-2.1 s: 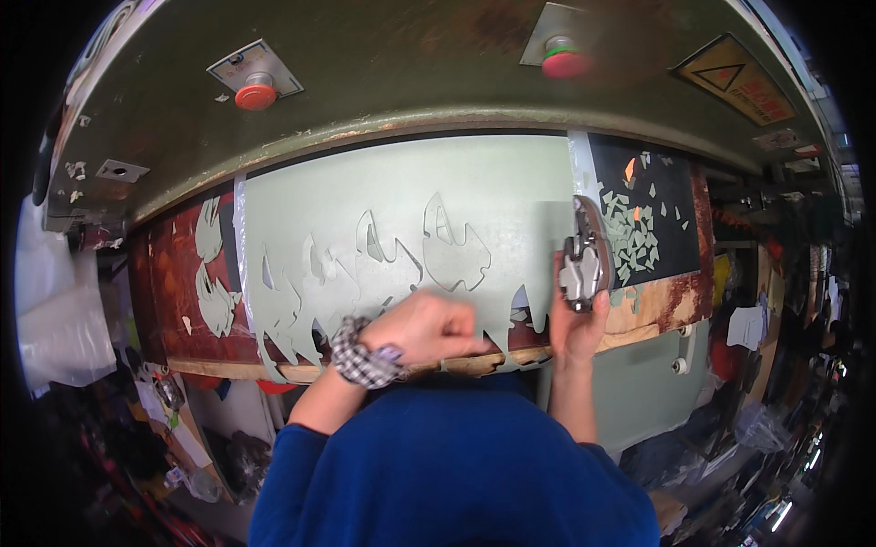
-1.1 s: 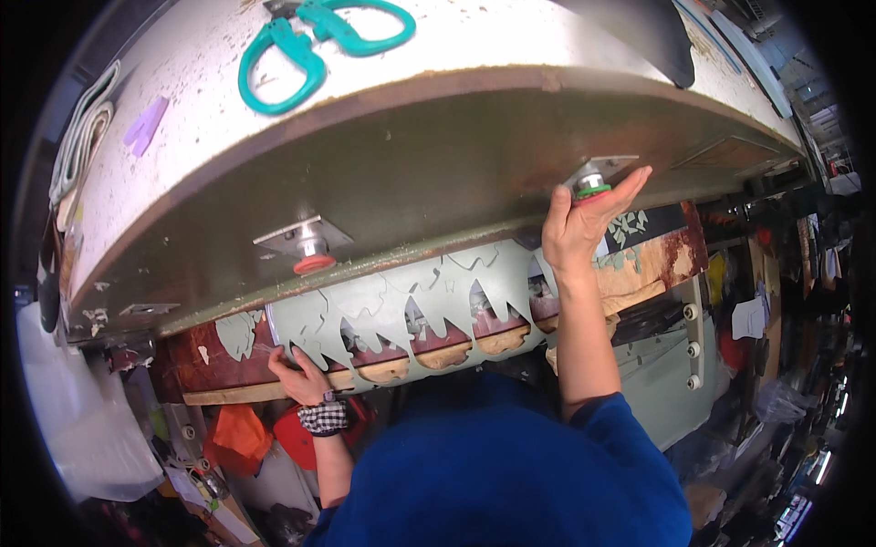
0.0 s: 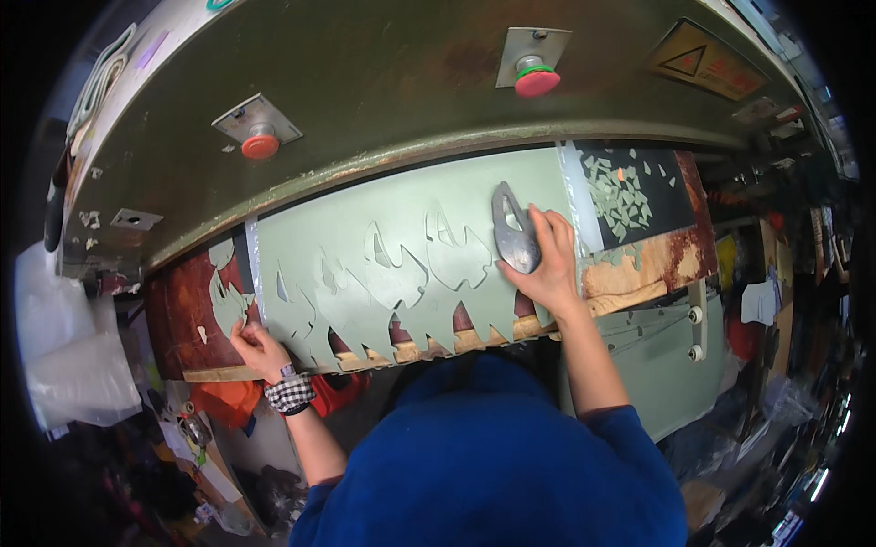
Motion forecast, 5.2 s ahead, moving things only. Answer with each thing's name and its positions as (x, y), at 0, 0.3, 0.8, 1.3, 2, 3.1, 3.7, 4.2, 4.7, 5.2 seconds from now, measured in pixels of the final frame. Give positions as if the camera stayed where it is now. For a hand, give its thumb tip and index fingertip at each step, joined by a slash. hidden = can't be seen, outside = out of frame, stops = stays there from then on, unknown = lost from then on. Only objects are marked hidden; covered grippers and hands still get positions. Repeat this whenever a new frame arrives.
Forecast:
metal cutting die: (515, 230) (535, 221) (649, 224) (642, 270) stops
pale green material sheet: (411, 246) (415, 228) stops
red-brown sliding cutting board: (422, 260) (408, 240) stops
stack of pale green cut pieces: hidden (512, 238) (501, 249) (451, 261) (396, 287) (343, 304) (301, 321) (170, 380) (175, 310) (319, 303)
left hand: (254, 321)/(247, 318) (444, 250)/(445, 237) (473, 230)/(475, 237) (441, 278)/(434, 238) (381, 299)/(389, 270) (354, 335)/(341, 304) (308, 355)/(295, 326) (223, 293)/(228, 297) (219, 274)/(231, 276) (281, 294)/(286, 279)
right hand: (511, 263)/(541, 209) (529, 251)/(568, 195) (643, 241)/(660, 227) (589, 274)/(605, 255) (553, 292)/(567, 272) (392, 306)/(385, 321) (325, 340)/(320, 346) (352, 319)/(348, 318) (390, 303)/(384, 304) (339, 321)/(327, 295)

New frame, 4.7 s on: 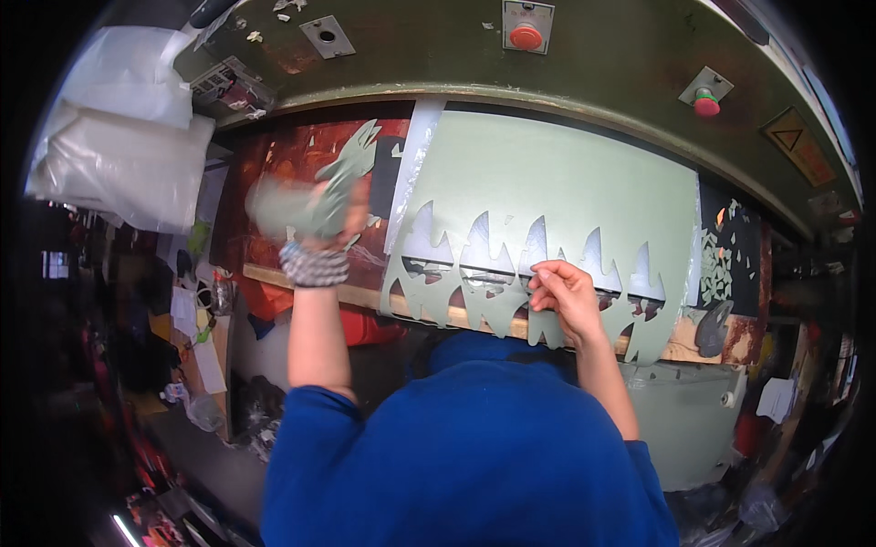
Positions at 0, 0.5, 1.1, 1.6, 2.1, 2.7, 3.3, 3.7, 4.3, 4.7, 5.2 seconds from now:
stack of pale green cut pieces: (304, 202) (493, 252) (508, 253) (504, 269) (506, 296) (494, 304) (429, 305) (458, 303) (449, 316) (416, 298) (429, 286)
left hand: (378, 187)/(383, 196) (469, 228)/(469, 219) (504, 228)/(495, 215) (501, 251)/(490, 239) (500, 275)/(481, 259) (481, 284)/(470, 279) (399, 283)/(397, 277) (431, 301)/(419, 288) (418, 303)/(412, 286) (384, 275)/(388, 264) (400, 267)/(394, 254)
right hand: (541, 280)/(532, 280) (513, 275)/(499, 249) (511, 286)/(512, 271) (508, 281)/(508, 269) (531, 309)/(503, 299) (506, 311)/(532, 307) (574, 272)/(562, 306) (479, 326)/(470, 318) (463, 336)/(453, 337) (478, 322)/(452, 319) (470, 310)/(445, 299)

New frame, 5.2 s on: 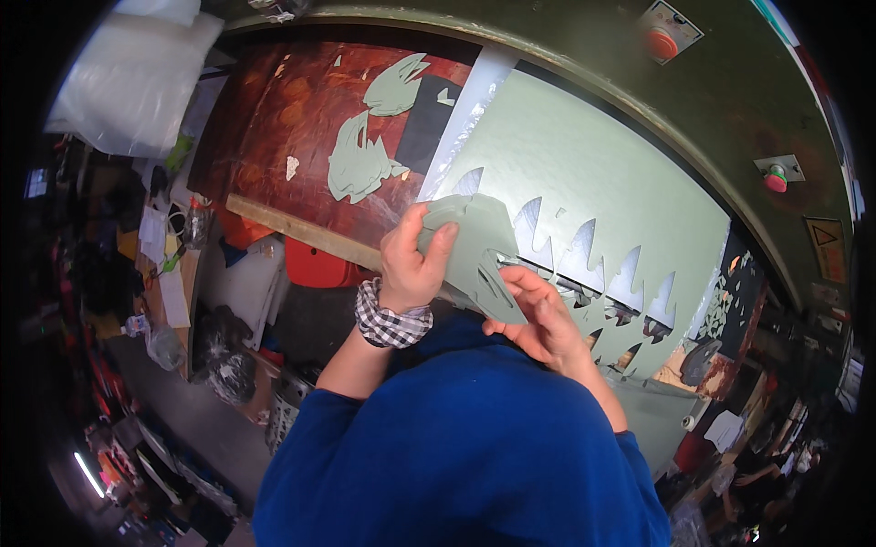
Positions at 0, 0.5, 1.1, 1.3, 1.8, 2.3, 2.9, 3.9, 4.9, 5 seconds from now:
metal cutting die: (699, 361) (699, 361) (699, 361) (699, 361) (699, 361) (708, 335) (720, 349) (643, 209) hidden hidden
pale green material sheet: (586, 216) (586, 216) (586, 216) (586, 216) (586, 216) (586, 216) (586, 216) (579, 197) (568, 203) (570, 201)
stack of pale green cut pieces: (475, 253) (489, 246) (472, 251) (403, 201) (361, 161) (356, 125) stops
left hand: (451, 226)/(443, 206) (468, 225)/(458, 200) (444, 219)/(445, 208) (356, 189)/(349, 174) (350, 189)/(352, 171) (514, 162)/(523, 134) (500, 147)/(502, 123) (460, 155)/(449, 166) (432, 149)/(422, 162) (436, 147)/(423, 162)
right hand: (525, 296)/(495, 275) (534, 271)/(516, 267) (518, 277)/(504, 282) (543, 280)/(533, 292) (620, 300)/(612, 292) (697, 337)/(716, 347) (723, 372)/(723, 341) (675, 238)/(642, 198) (766, 213)/(790, 252) (767, 222)/(789, 258)

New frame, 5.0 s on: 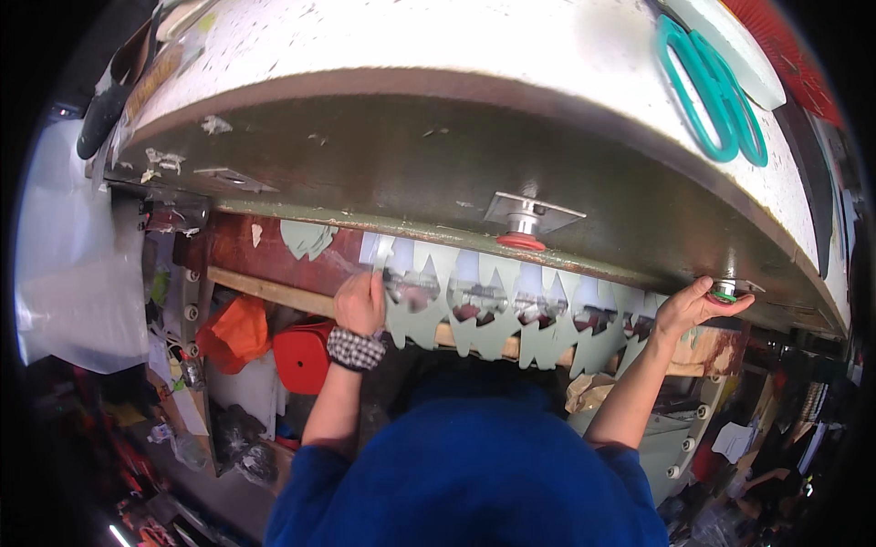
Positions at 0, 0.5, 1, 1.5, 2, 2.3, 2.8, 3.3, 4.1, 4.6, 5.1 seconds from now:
metal cutting die: hidden hidden (408, 305) (442, 297) (477, 310) (493, 277) (493, 277) (493, 277) (506, 301) (564, 319) (556, 301)
pale green material sheet: (513, 287) (516, 305) (500, 319) (500, 319) (500, 319) (500, 319) (513, 296) (516, 307) (514, 302) (514, 302) (509, 316)
red-brown sliding cutting board: (486, 290) (491, 299) (462, 327) (462, 327) (462, 327) (470, 309) (492, 299) (489, 308) (484, 307) (484, 307) (488, 319)
bunch of pale green cut pieces: hidden hidden hidden (416, 299) (416, 299) (416, 299) (416, 299) (416, 299) (416, 299) (466, 302) (477, 280)
left hand: (378, 276)/(372, 289) (371, 301)/(368, 311) (379, 318)/(379, 302) (409, 304)/(403, 306) (396, 311)/(390, 290) (356, 317)/(346, 307) (374, 272)/(368, 286) (356, 317)/(358, 327) (490, 300)/(486, 301) (439, 287)/(429, 265) (365, 327)/(361, 327)
right hand: (711, 273)/(748, 291) (655, 349)/(651, 351) (412, 335)/(426, 288) (451, 333)/(488, 278) (466, 337)/(505, 292) (597, 302)/(658, 286) (685, 297)/(731, 315) (652, 371)/(660, 366) (504, 334)/(547, 288) (547, 346)/(604, 313) (696, 314)/(739, 323)

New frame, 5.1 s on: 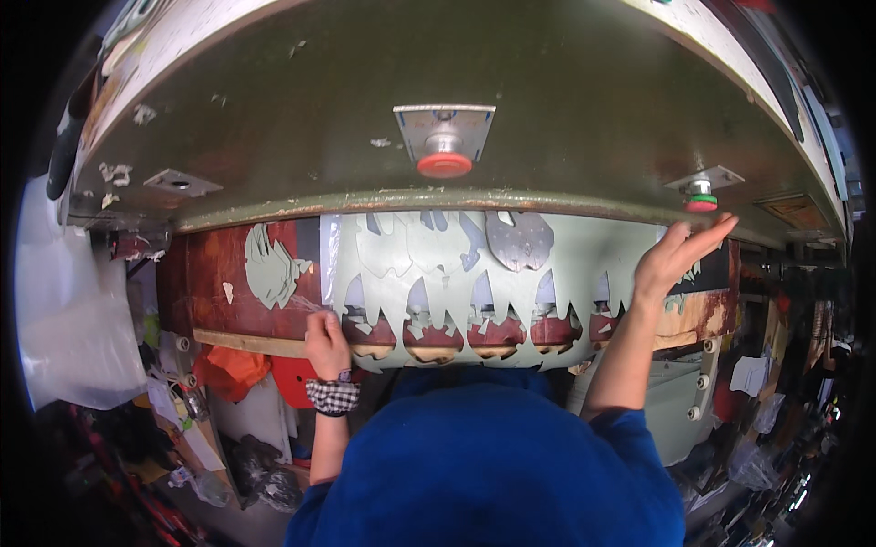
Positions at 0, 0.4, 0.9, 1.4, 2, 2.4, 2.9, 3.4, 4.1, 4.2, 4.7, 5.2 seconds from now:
metal cutting die: (519, 238) (519, 238) (519, 238) (522, 240) (611, 229) (585, 232) (568, 222) (568, 222) (568, 222) (562, 219) (577, 228) (697, 274)
pale green material sheet: (479, 271) (476, 245) (495, 268) (503, 239) (503, 239) (503, 239) (492, 254) (490, 246) (498, 257) (494, 243) (533, 215) (533, 215)
red-brown sliding cutting board: (463, 284) (465, 265) (478, 278) (477, 258) (477, 258) (477, 258) (477, 271) (479, 264) (482, 266) (479, 254) (510, 238) (510, 238)
left hand: (334, 314)/(330, 315) (325, 240)/(329, 253) (321, 288)/(331, 302) (352, 274)/(348, 264) (489, 236)/(484, 237) (390, 239)/(382, 226) (343, 291)/(331, 282) (326, 251)/(316, 243) (335, 309)/(335, 306) (319, 302)/(308, 293) (567, 223)/(562, 227) (433, 227)/(415, 203)
right hand: (679, 211)/(731, 216) (657, 185)/(721, 197) (647, 299)/(641, 303) (506, 270)/(562, 213) (637, 255)/(617, 222) (568, 264)/(625, 218) (678, 193)/(731, 195) (664, 226)/(701, 231) (592, 271)/(638, 244) (554, 253)/(599, 207) (585, 251)/(619, 204) (727, 284)/(706, 251)

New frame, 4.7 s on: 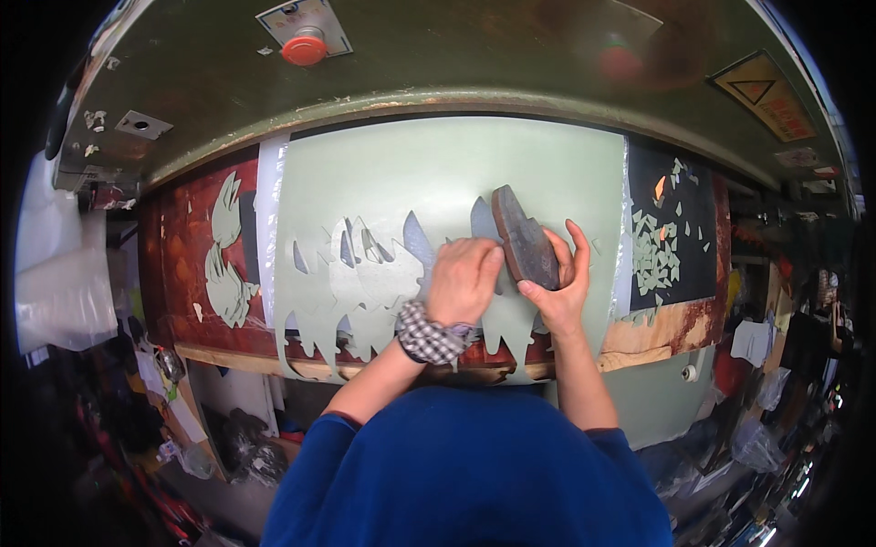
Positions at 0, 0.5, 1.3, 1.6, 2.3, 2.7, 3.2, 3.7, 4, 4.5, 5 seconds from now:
metal cutting die: (524, 242) (676, 289) (558, 251) (567, 252) (567, 252) (567, 252) (606, 265) (644, 307) (670, 321) (650, 370) (650, 370)
pale green material sheet: (449, 226) (449, 226) (449, 226) (435, 276) (440, 261) (453, 294) (454, 244) stops
red-brown sliding cutting board: (438, 246) (438, 246) (438, 246) (435, 281) (442, 261) (449, 284) (440, 245) stops
bunch of pale green cut pieces: (375, 263) (371, 261) (372, 270) (372, 270) (372, 270) (372, 270) (372, 270) (372, 270) (372, 270) (372, 270) (392, 287)
left hand: (492, 251)/(491, 252) (347, 259)/(323, 238) (378, 286)/(381, 267) (286, 324)/(282, 325) (265, 279)/(269, 280) (266, 346)/(281, 351) (370, 266)/(367, 252) (569, 304)/(559, 308) (489, 325)/(479, 331) (434, 408)/(428, 410) (350, 310)/(339, 304)
right hand: (514, 283)/(568, 221) (704, 314)/(684, 271) (555, 283)/(608, 237) (639, 280)/(697, 257) (606, 279)/(614, 271) (614, 371)/(619, 366) (620, 309)/(640, 269) (677, 338)/(659, 296) (662, 325)/(690, 323) (455, 402)/(458, 385) (488, 352)/(490, 351)

